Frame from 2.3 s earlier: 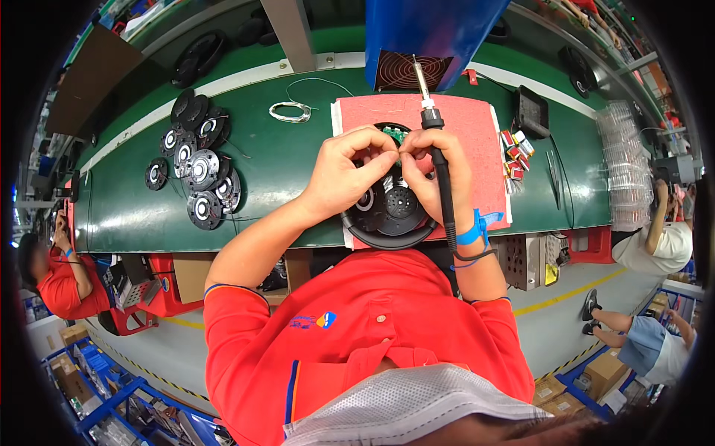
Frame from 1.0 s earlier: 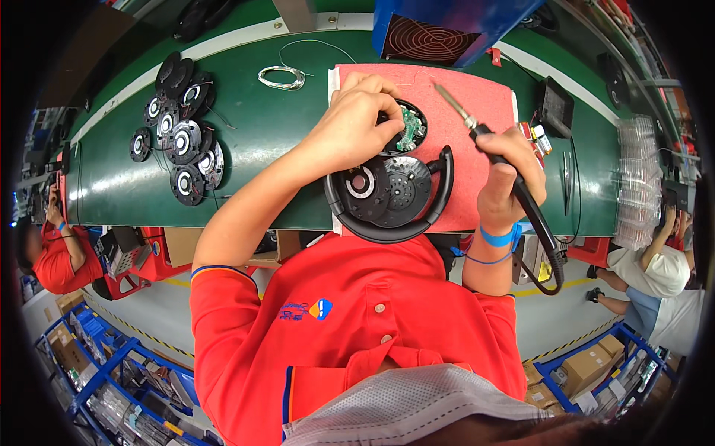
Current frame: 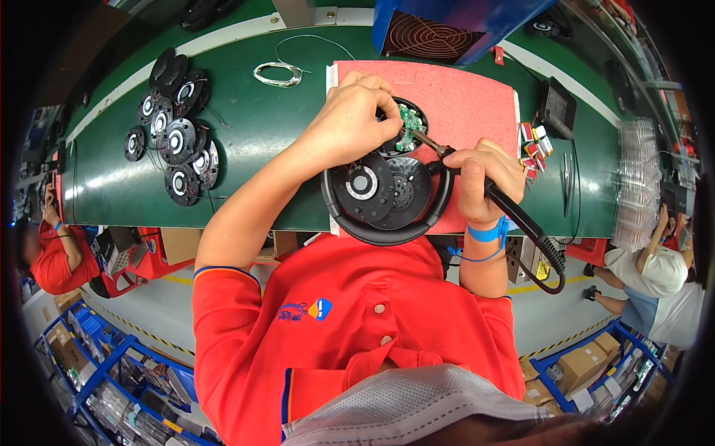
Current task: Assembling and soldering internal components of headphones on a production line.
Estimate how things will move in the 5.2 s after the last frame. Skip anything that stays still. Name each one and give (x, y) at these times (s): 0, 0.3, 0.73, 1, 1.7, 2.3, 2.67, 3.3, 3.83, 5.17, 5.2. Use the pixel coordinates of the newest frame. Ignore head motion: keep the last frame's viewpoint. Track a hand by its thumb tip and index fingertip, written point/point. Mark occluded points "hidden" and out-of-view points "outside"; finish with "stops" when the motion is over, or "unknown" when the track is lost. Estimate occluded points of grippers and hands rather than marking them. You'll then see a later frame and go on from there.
right hand: (466, 156)/(455, 159) (462, 155)/(452, 158) (468, 158)/(457, 161) (469, 158)/(457, 161) (467, 157)/(455, 160) (476, 159)/(463, 162) (470, 155)/(458, 158) (457, 152)/(449, 157) (468, 155)/(456, 159) (454, 158)/(449, 168) (452, 158)/(449, 169)

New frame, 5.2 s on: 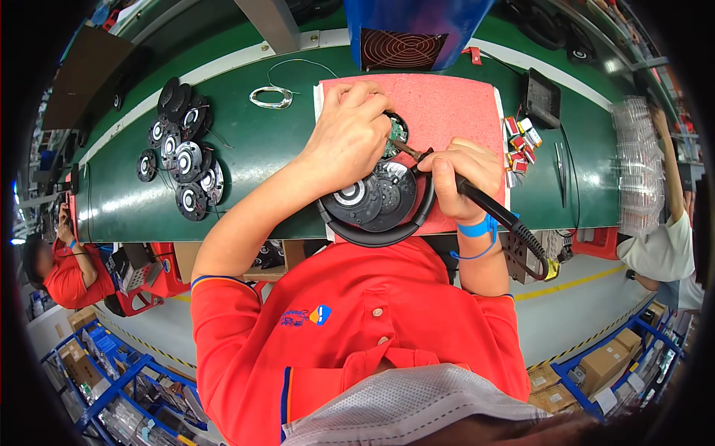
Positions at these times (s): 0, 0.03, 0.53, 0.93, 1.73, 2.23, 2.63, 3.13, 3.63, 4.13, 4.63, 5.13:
soldering iron: (440, 168) (440, 168) (445, 167) (538, 144) (558, 127) (550, 158) (556, 150) (557, 153) (471, 125) (439, 121) (444, 142) (425, 175)
round black speaker driver: (352, 195) (352, 195) (352, 195) (352, 195) (352, 195) (349, 197) (344, 203) (309, 105) (324, 83) stops
small battery with wires: hidden hidden hidden hidden hidden hidden (526, 154) (527, 156) (381, 150) (365, 169) (349, 135) (351, 141)
left hand: (382, 137)/(381, 131) (382, 138)/(382, 131) (379, 140)/(381, 130) (383, 140)/(384, 132) (357, 149)/(352, 132) (347, 200)/(358, 164) (342, 245)/(366, 186) (304, 89)/(306, 78) (415, 170)/(416, 135) (382, 143)/(385, 147) (360, 138)/(356, 138) (359, 145)/(354, 144)
right hand: (432, 155)/(430, 166) (431, 155)/(431, 167) (444, 157)/(436, 164) (538, 129)/(526, 130) (541, 131)/(550, 124) (531, 168)/(538, 155) (540, 155)/(541, 147) (534, 154)/(541, 149) (413, 148)/(446, 133) (398, 147)/(416, 133) (443, 195)/(443, 137) (424, 170)/(418, 164)

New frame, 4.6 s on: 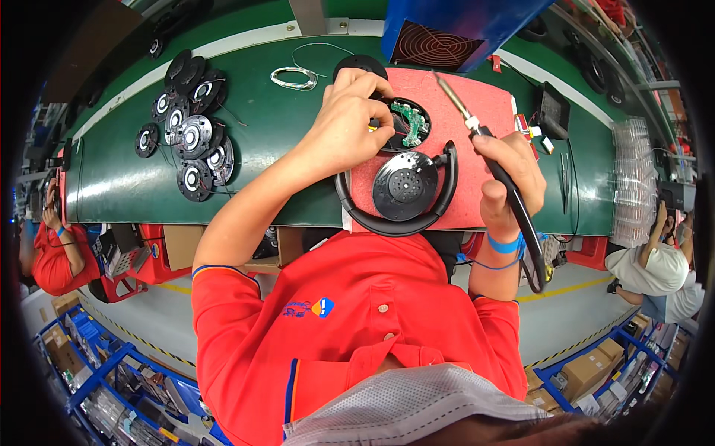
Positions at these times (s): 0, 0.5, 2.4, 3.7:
soldering iron: (485, 140) (459, 171) (458, 169) hidden
right hand: (485, 190)/(479, 137) (463, 165)/(449, 160) (463, 159)/(449, 160) unknown

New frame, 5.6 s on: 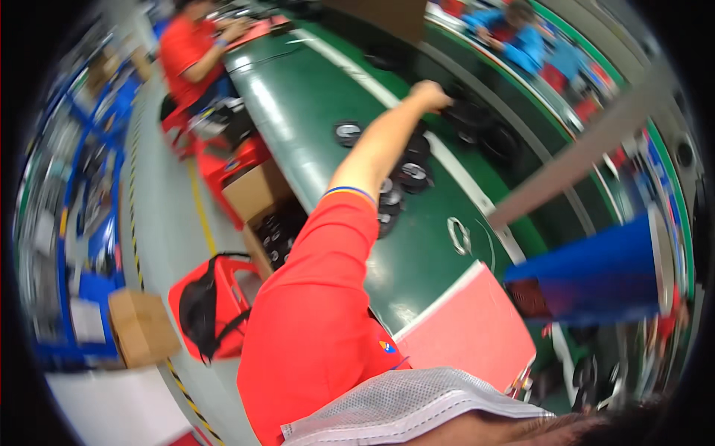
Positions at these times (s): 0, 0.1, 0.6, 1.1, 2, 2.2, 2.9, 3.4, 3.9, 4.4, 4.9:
soldering iron: hidden (557, 437) outside (508, 432) (464, 403) (474, 389) (484, 363) (487, 345) (518, 336) stops
black headphones with open earcup: (460, 109) (458, 107) (468, 113) (537, 217) stops
black headphones with open earcup: (587, 385) (576, 388) (542, 395) (473, 368) (459, 350) (457, 346) (450, 352) (447, 345) stops
round black speaker driver: (414, 175) (414, 175) (414, 175) (414, 175) (414, 175) (414, 175) (405, 192) (438, 226) (443, 319) stops
left hand: (451, 107)/(440, 110) (440, 103)/(430, 108) (459, 133)/(462, 125) (483, 193)/(489, 185) (452, 315)/(465, 304) (475, 322)/(482, 312) (410, 206)/(417, 205) (469, 207)/(471, 210) (481, 326)/(478, 327) stops
right hand: (569, 422)/(582, 415) (557, 430)/(573, 419) outside/(536, 444) (478, 421)/(502, 424) (442, 396)/(458, 396) (436, 390)/(463, 389) (429, 383)/(470, 364) (453, 354)/(471, 345) (486, 335)/(504, 334) (487, 336)/(503, 336) unknown

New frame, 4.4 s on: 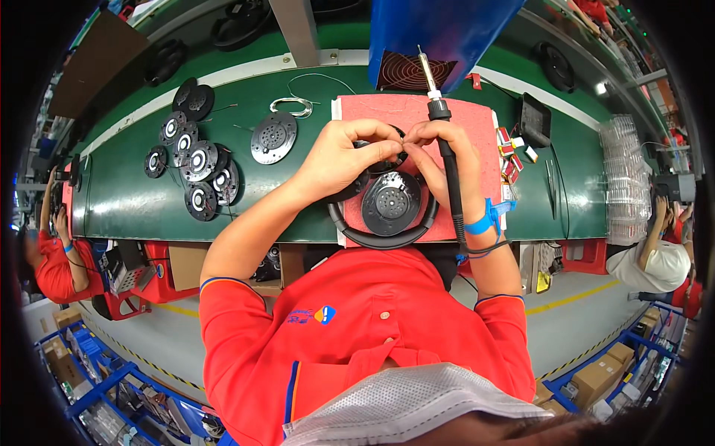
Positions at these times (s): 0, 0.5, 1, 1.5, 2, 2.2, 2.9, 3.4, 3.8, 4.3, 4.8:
soldering iron: (440, 118) (442, 118) (444, 118) (563, 172) (505, 168) (459, 149) (448, 147) (449, 146) (446, 150) (424, 148) (561, 187)
black tweezers: (552, 187) (552, 187) (552, 187) (550, 173) (479, 170) (427, 154) (415, 154) (414, 153) (411, 157) (386, 149) (548, 175)
left hand: (395, 147)/(398, 146) (391, 146)/(392, 147) (392, 148)/(394, 144) (369, 141)/(371, 143) (381, 138)/(384, 141) (380, 139)/(383, 141) (381, 142)/(385, 144) (381, 142)/(385, 145) (381, 146)/(385, 148) (376, 149)/(379, 150) (378, 140)/(373, 138)

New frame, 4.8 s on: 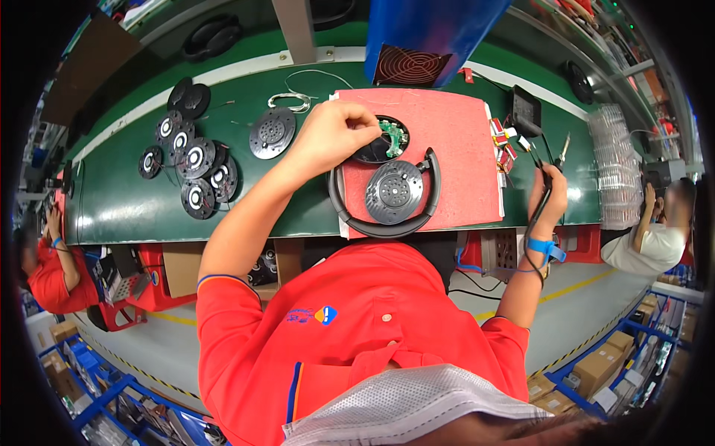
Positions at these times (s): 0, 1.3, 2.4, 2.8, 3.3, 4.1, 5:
soldering iron: (554, 173) (437, 158) (439, 158) stops
right hand: (538, 170)/(545, 165) (441, 155)/(429, 158) (447, 157)/(433, 160) (452, 153)/(436, 159) (452, 156)/(436, 159) (441, 153)/(430, 157) (445, 156)/(433, 160)

